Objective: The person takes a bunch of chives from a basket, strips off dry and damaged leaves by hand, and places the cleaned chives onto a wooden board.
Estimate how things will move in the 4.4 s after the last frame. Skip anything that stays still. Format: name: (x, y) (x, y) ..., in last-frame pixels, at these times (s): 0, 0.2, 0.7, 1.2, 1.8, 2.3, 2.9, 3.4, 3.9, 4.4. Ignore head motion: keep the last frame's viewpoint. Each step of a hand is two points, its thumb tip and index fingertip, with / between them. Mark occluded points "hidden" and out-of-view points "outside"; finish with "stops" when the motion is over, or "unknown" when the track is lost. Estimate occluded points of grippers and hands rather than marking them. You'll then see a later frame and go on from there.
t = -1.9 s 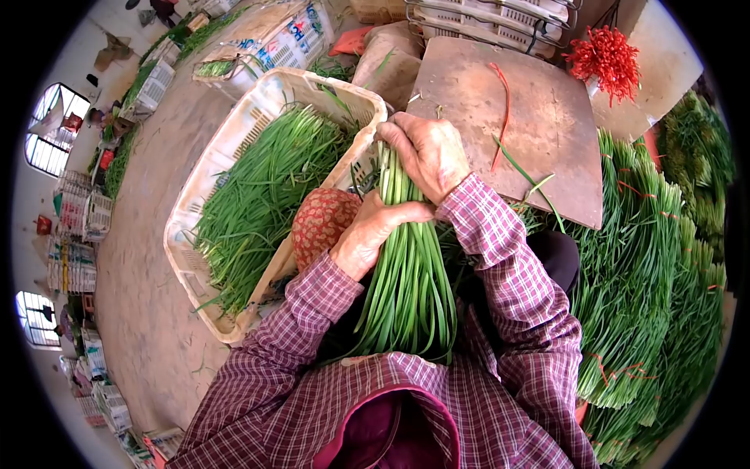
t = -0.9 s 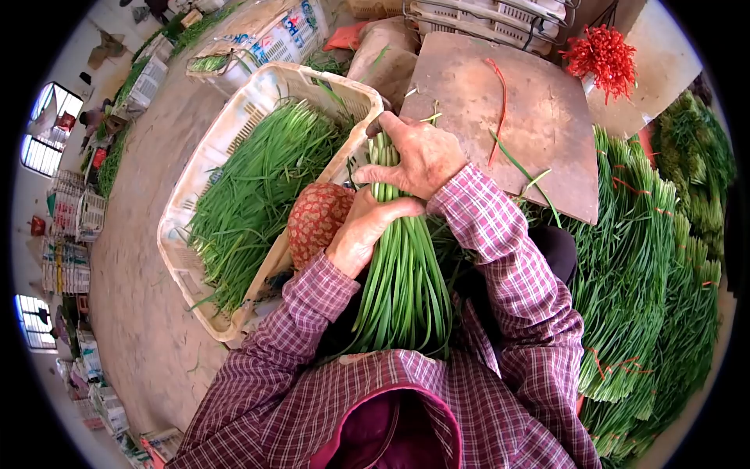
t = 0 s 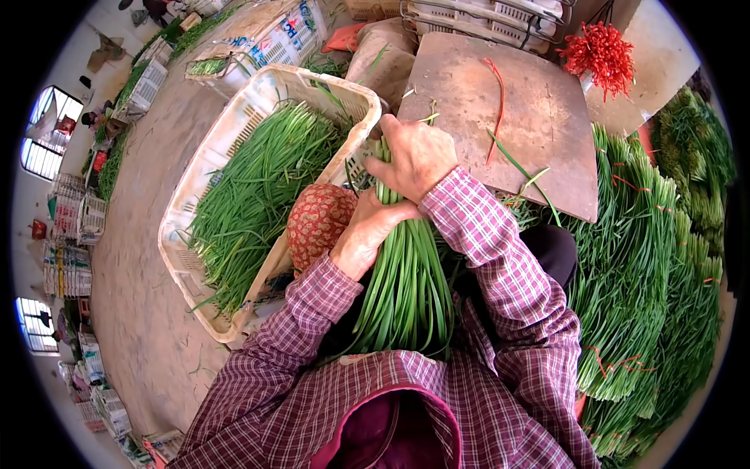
bunch of green chives: (403, 258) (404, 257) (403, 256) (406, 253) (406, 251) (400, 250) (400, 258) (338, 209) (279, 133) (295, 142)
yellowed chive leaf: hidden hidden hidden hidden hidden hidden hidden (354, 226) (236, 107) (315, 133)
left hand: (420, 207)/(419, 192) (419, 215)/(421, 198) (416, 207)/(418, 197) (418, 209)/(420, 196) (419, 209)/(421, 188) (415, 209)/(420, 198) (379, 200)/(411, 179) (277, 83)/(301, 70) (119, 56)/(131, 43) (181, 38)/(197, 15)
right hand: (368, 162)/(391, 139) (373, 141)/(393, 142) (360, 161)/(383, 140) (367, 158)/(390, 147) (365, 163)/(388, 141) (378, 123)/(362, 119) (350, 163)/(349, 170) (367, 262)/(362, 165) (469, 202)/(468, 184) (373, 178)/(367, 162)

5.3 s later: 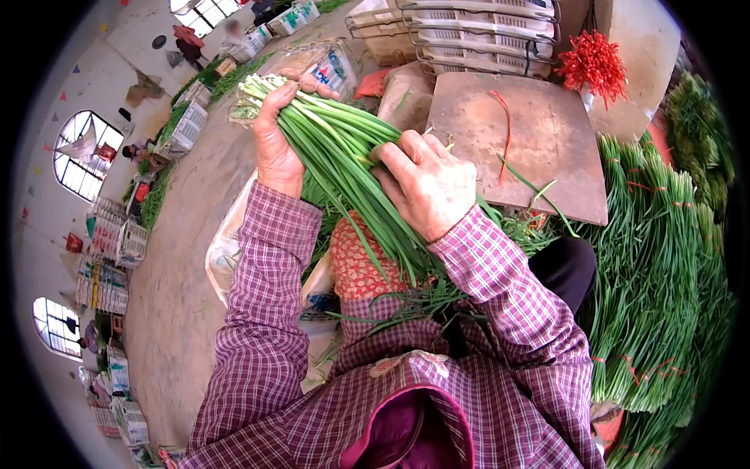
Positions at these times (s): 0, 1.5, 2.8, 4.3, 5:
bunch of green chives: (346, 162) (294, 135) (354, 268) (354, 270) (361, 267)
yellowed chive leaf: (363, 159) hidden (358, 239) (378, 247) (439, 220)
left hand: (287, 89)/(294, 74) (247, 67)/(246, 50) (437, 319)/(435, 313) (437, 324)/(444, 312) (438, 318)/(439, 315)
right hand: (383, 173)/(386, 157) (469, 223)/(472, 219) (395, 250)/(393, 246) (397, 252)/(397, 254) (444, 223)/(444, 224)

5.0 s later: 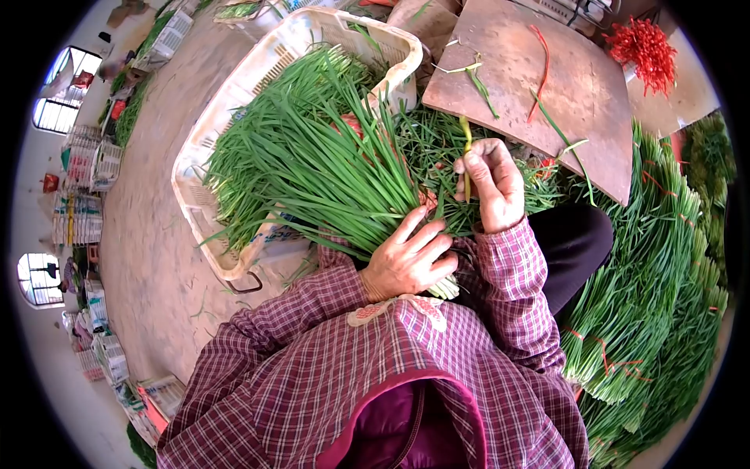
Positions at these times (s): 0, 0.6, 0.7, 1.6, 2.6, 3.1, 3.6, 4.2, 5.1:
left hand: (441, 264)/(443, 261) (436, 262)/(439, 254) (432, 260)/(430, 260) (438, 256)/(436, 249) (438, 237)/(435, 236) (436, 243)/(436, 242) (438, 247)/(435, 247) (434, 247)/(445, 241) (439, 242)/(433, 248)
right hand: (474, 152)/(472, 153) (412, 194)/(412, 185) (411, 197)/(410, 188) (413, 197)/(412, 188) stops

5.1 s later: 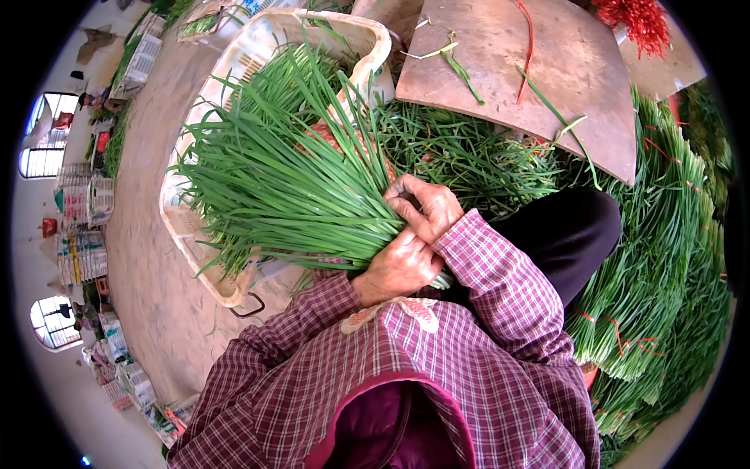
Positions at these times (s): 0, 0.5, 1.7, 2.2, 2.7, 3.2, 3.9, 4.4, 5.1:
bunch of green chives: (328, 193) (331, 200) (282, 225) (281, 224) (291, 220) (289, 229) (190, 71) (209, 42) (228, 78)
left hand: (428, 251)/(423, 258) (434, 262)/(433, 257) (435, 260)/(455, 237) (442, 284)/(459, 251) (444, 283)/(468, 261) (417, 285)/(406, 261) unknown
right hand: (395, 203)/(394, 196) (401, 191)/(400, 185) (308, 197)/(299, 190) (289, 194)/(289, 185) (310, 193)/(311, 194) (485, 166)/(453, 163) (531, 134)/(537, 130) (380, 97)/(351, 85) (370, 57)/(358, 26)

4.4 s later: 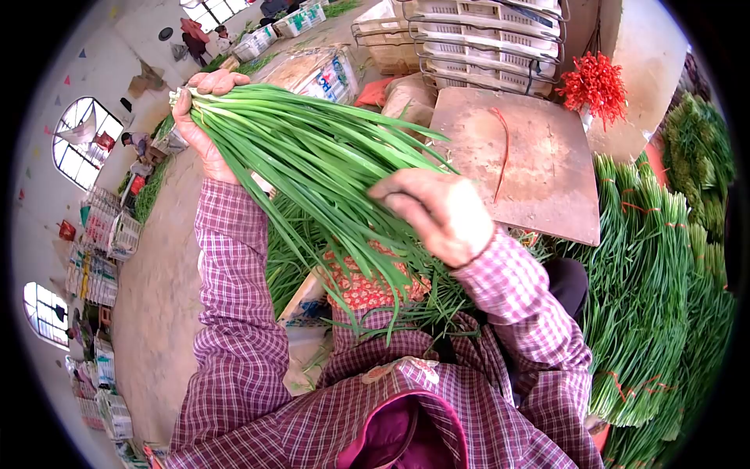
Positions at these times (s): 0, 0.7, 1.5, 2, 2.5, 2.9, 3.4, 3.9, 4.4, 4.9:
bunch of green chives: (311, 152) (328, 178) (328, 200) (320, 234) (322, 243) (323, 242) (330, 245) (333, 249) (337, 249) (351, 251)
left hand: (179, 97)/(193, 89) (195, 114)/(206, 105) (204, 145)/(212, 140) (228, 186)/(237, 176) (239, 197)/(248, 189) (246, 194)/(255, 187) (256, 196)/(266, 184) (267, 197)/(277, 187) (278, 194)/(289, 187) (281, 197)/(288, 193)
right hand: (397, 198)/(385, 192) (393, 178)/(388, 162) (373, 195)/(378, 179) (364, 228)/(368, 219) (361, 241)/(367, 233) (366, 239)/(371, 229) (365, 233)/(365, 237) (352, 218)/(349, 222) (348, 230)/(345, 240) (384, 275)/(382, 278)

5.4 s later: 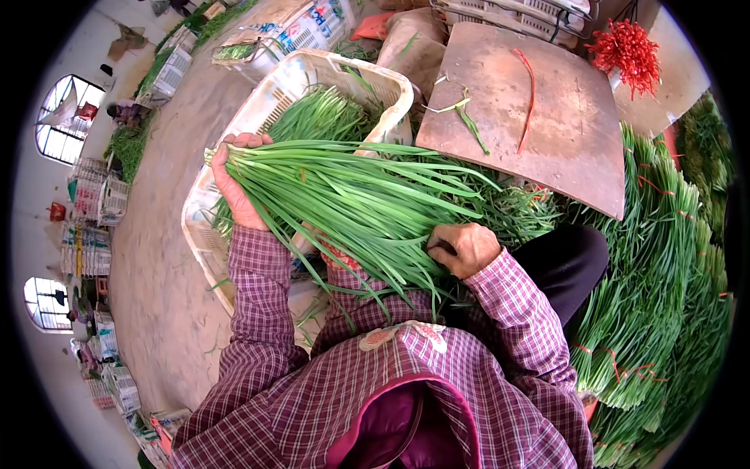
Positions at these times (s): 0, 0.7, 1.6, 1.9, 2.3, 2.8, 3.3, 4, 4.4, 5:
bunch of green chives: (342, 197) (348, 195) (378, 157) (416, 126) (505, 82) (604, 59) (615, 74) (564, 109) (544, 108) (492, 76)
left hand: (224, 146)/(235, 141) (225, 159)/(241, 156) (251, 108)/(275, 105) (294, 66)/(331, 63) (385, 5)/(414, 13) outside outside (532, 60)/(536, 62) (367, 41)/(377, 38) (326, 127)/(303, 104)
right hand: (432, 253)/(436, 241) (426, 244)/(428, 240) (445, 211)/(466, 177) (478, 192)/(496, 149) (577, 151)/(586, 112) (647, 105)/(657, 84) unknown

